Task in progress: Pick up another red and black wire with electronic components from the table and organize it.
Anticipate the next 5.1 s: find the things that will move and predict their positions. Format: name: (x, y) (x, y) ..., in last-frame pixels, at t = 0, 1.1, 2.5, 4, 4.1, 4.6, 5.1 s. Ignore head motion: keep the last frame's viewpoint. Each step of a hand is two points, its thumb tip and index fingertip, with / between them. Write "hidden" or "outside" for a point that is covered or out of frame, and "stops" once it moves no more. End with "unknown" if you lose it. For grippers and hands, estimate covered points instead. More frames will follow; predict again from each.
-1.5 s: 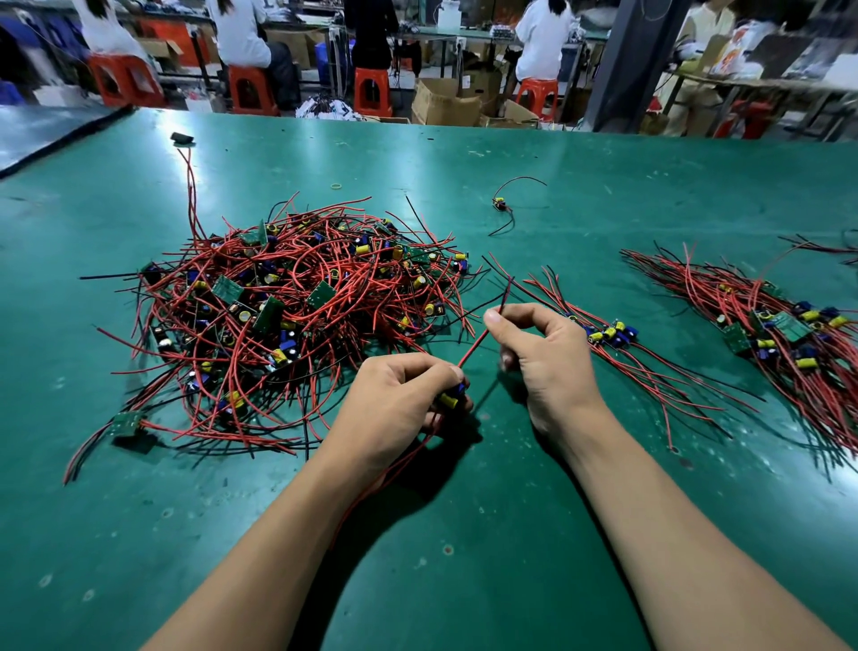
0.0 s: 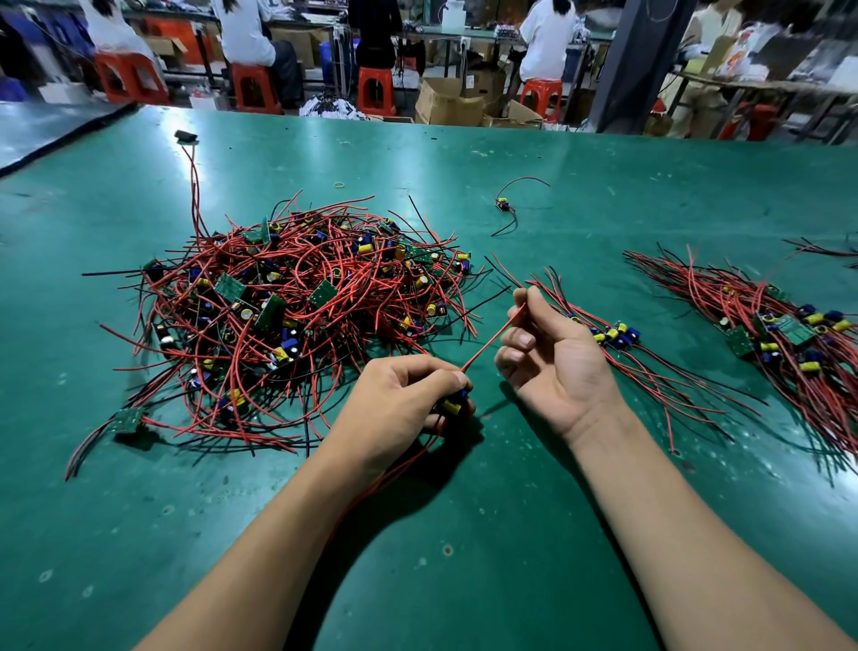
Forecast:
small circuit board with red and black wires: (453, 403) (450, 395) (448, 352) (468, 378) (471, 379) (459, 392) (463, 402)
left hand: (461, 379)/(473, 390) (452, 374)/(467, 384) (448, 334)/(445, 334) (463, 377)/(461, 370) (462, 374)/(462, 373) (458, 372)/(478, 371) (468, 388)/(480, 404)
right hand: (522, 292)/(514, 296) (454, 328)/(452, 350) (438, 362)/(427, 348) (460, 336)/(442, 345) (457, 336)/(439, 349) (443, 345)/(422, 351) (473, 332)/(456, 349)

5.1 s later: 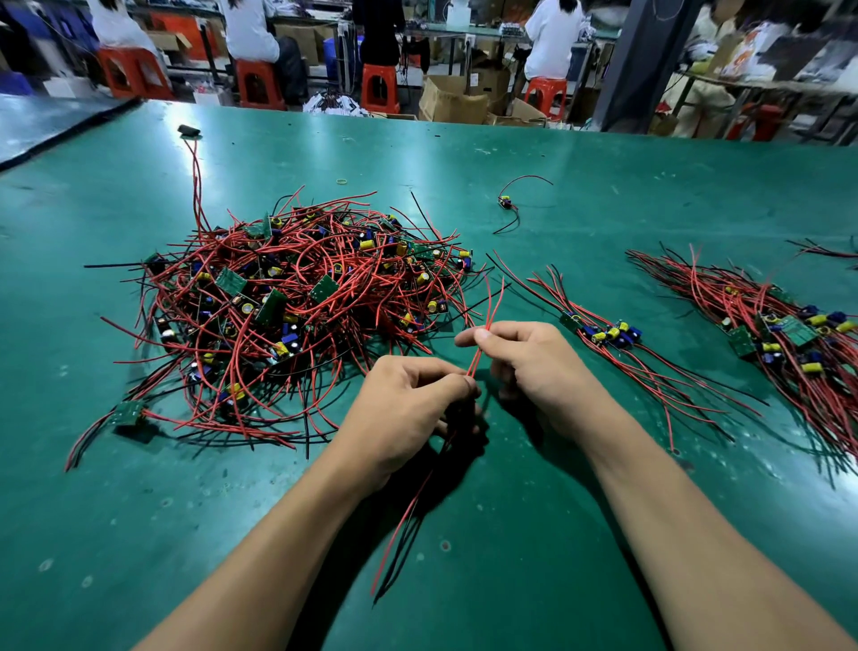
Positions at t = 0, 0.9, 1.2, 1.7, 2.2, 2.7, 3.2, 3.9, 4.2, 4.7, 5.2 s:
small circuit board with red and black wires: (463, 400) (459, 420) (459, 412) (454, 396) (456, 403) (459, 406) (451, 395) (454, 387) (466, 383) (551, 334) (566, 325)
left hand: (468, 385)/(479, 401) (470, 401)/(482, 420) (470, 390)/(482, 401) (458, 367)/(477, 378) (466, 376)/(480, 394) (469, 379)/(479, 397) (461, 368)/(474, 384) (436, 327)/(464, 370) (401, 307)/(474, 356) (395, 309)/(464, 350) (418, 327)/(458, 357)
right hand: (474, 330)/(456, 346) (512, 305)/(500, 306) (509, 296)/(501, 303) (453, 353)/(433, 357) (465, 340)/(461, 345) (517, 310)/(520, 309) (534, 296)/(529, 306) (550, 286)/(535, 309) (449, 326)/(486, 355) (526, 332)/(540, 322) (499, 347)/(506, 340)

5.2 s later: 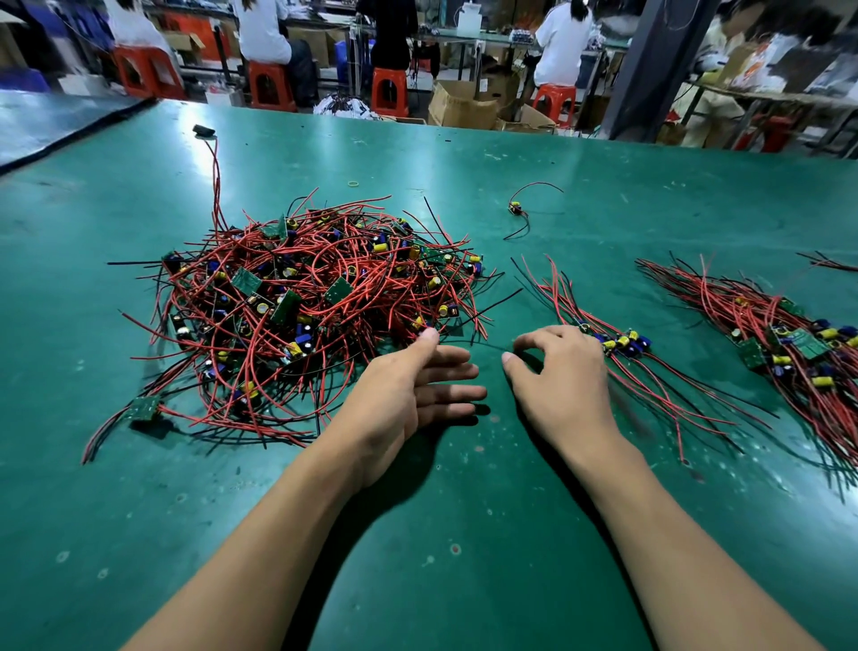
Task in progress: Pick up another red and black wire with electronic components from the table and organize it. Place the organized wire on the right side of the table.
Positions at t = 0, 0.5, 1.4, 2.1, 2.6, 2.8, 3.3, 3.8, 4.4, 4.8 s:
small circuit board with red and black wires: (446, 311) (446, 311) (465, 355) (500, 340) (519, 358) (482, 370) (479, 375) (469, 389) (456, 402) (458, 423)
left hand: (430, 330)/(468, 361) (447, 352)/(469, 373) (451, 351)/(468, 336) (450, 363)/(459, 314) (457, 333)/(476, 359) (487, 376)/(480, 373) (494, 382)/(491, 382) (473, 372)/(480, 375) (472, 387)/(481, 403) (477, 392)/(481, 410)
right hand: (508, 352)/(515, 345) (463, 313)/(465, 314) (487, 332)/(493, 358) (473, 344)/(476, 311) (510, 339)/(503, 350) (476, 346)/(462, 353) (474, 341)/(473, 365) (471, 349)/(474, 367) (463, 364)/(455, 362) (484, 341)/(485, 343)

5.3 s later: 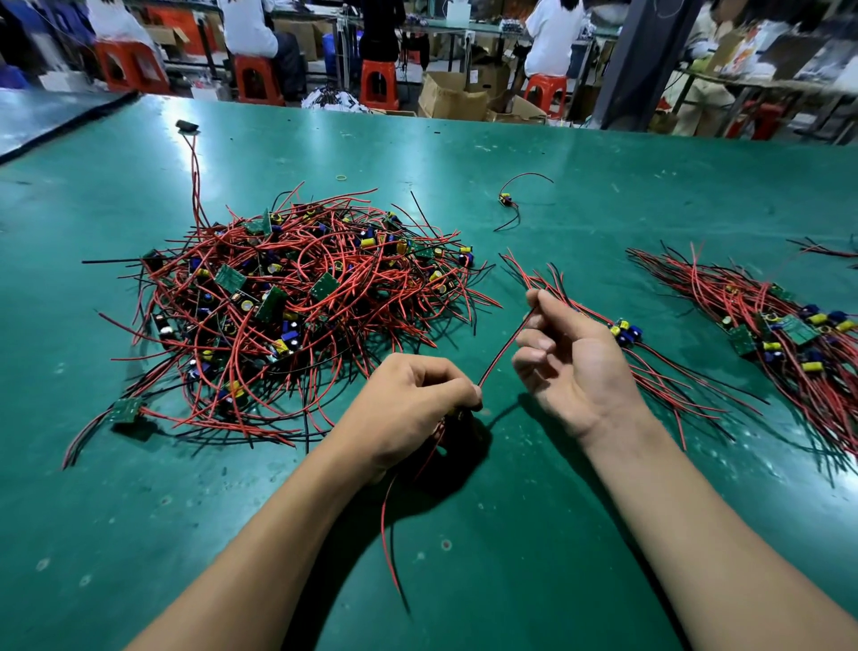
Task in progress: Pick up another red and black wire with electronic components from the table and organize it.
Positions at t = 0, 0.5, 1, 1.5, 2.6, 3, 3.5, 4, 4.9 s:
small circuit board with red and black wires: (446, 423) (450, 404) (449, 412) (453, 407) (471, 331) (480, 366) (480, 387) (466, 399) (464, 417)
left hand: (477, 396)/(478, 411) (458, 379)/(472, 393) (468, 383)/(476, 396) (478, 388)/(487, 403) (466, 341)/(454, 333) (466, 344)/(479, 354) (475, 385)/(482, 373) (472, 377)/(486, 389) (483, 389)/(495, 400)
right hand: (532, 300)/(528, 303) (448, 358)/(444, 363) (500, 311)/(507, 323) (540, 294)/(539, 311) (483, 311)/(469, 338) (472, 330)/(455, 343) (465, 335)/(464, 356) (468, 353)/(481, 376) (541, 290)/(525, 292)

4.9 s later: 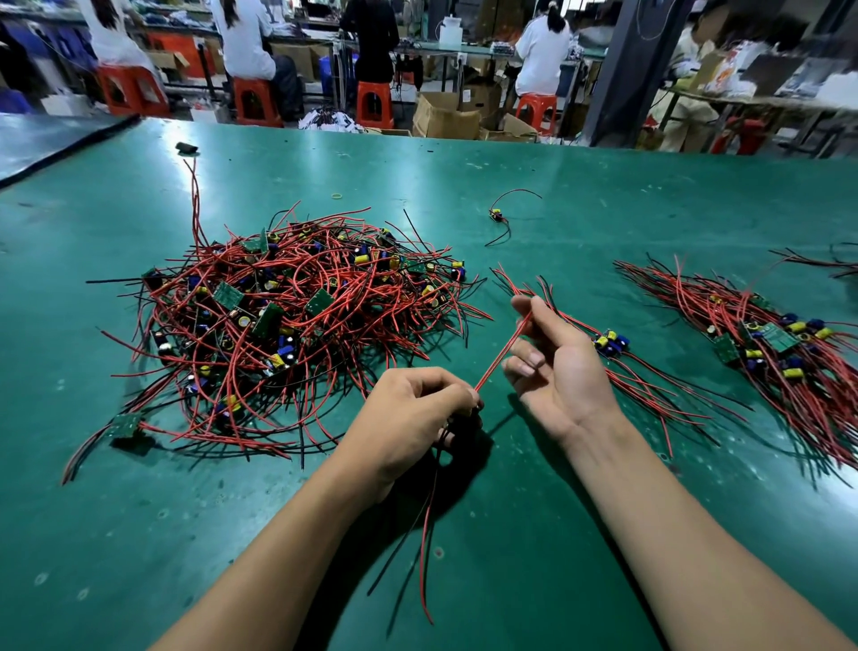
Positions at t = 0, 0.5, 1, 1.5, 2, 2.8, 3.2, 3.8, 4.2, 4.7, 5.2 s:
small circuit board with red and black wires: (456, 428) (457, 434) (450, 432) (452, 424) (456, 413) (455, 432) (458, 433) (450, 421) (442, 411) (439, 411) (454, 437)
left hand: (474, 400)/(485, 411) (477, 415)/(483, 430) (472, 406)/(480, 419) (466, 400)/(478, 409) (458, 386)/(477, 393) (474, 402)/(483, 416) (474, 404)/(483, 421) (455, 393)/(465, 401) (439, 381)/(449, 393) (441, 377)/(450, 384) (474, 410)/(479, 422)
right hand: (529, 303)/(513, 305) (514, 314)/(514, 314) (523, 313)/(522, 310) (499, 320)/(485, 332) (452, 368)/(430, 374) (491, 331)/(489, 328) (506, 319)/(505, 312) (520, 304)/(515, 314) (509, 336)/(523, 355) (520, 308)/(514, 322) (520, 312)/(520, 321)

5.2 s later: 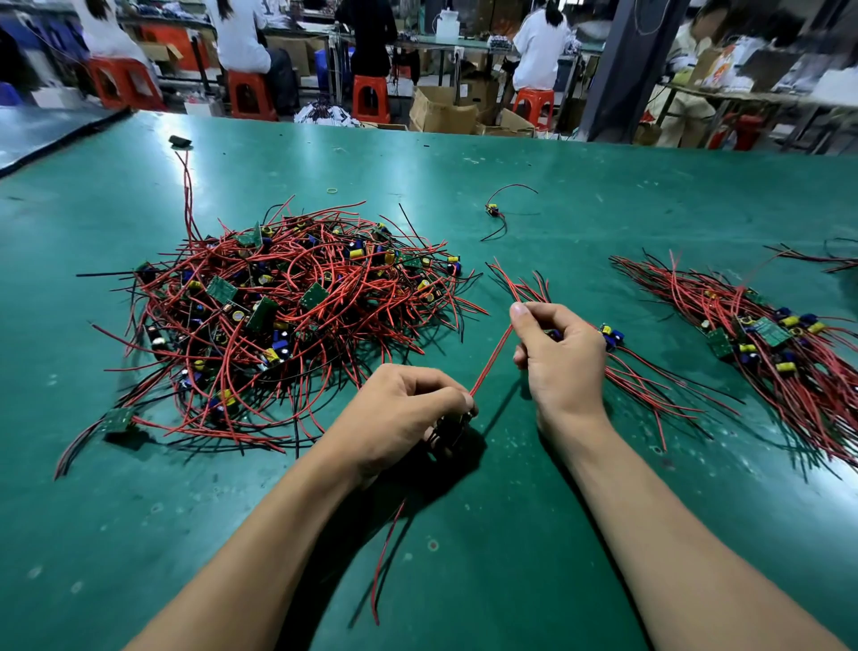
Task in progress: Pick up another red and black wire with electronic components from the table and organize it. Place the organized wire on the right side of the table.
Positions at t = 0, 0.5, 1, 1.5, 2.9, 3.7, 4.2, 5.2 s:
small circuit board with red and black wires: (449, 428) (446, 420) (451, 373) (534, 350) (553, 344) (553, 344) hidden hidden
small circuit board with red and black wires: hidden hidden hidden hidden (424, 304) (454, 355) (497, 369) (461, 378)
left hand: (469, 402)/(475, 414) (461, 393)/(468, 404) (410, 324)/(454, 341) (416, 331)/(455, 350) (402, 327)/(443, 349) (420, 337)/(434, 343) (457, 413)/(473, 394) (468, 392)/(470, 378)
right hand: (515, 306)/(515, 314) (520, 298)/(505, 315) (436, 363)/(462, 346) (496, 356)/(506, 335) (417, 302)/(424, 285) (454, 380)/(465, 359) (488, 349)/(486, 352) (474, 337)/(482, 340)

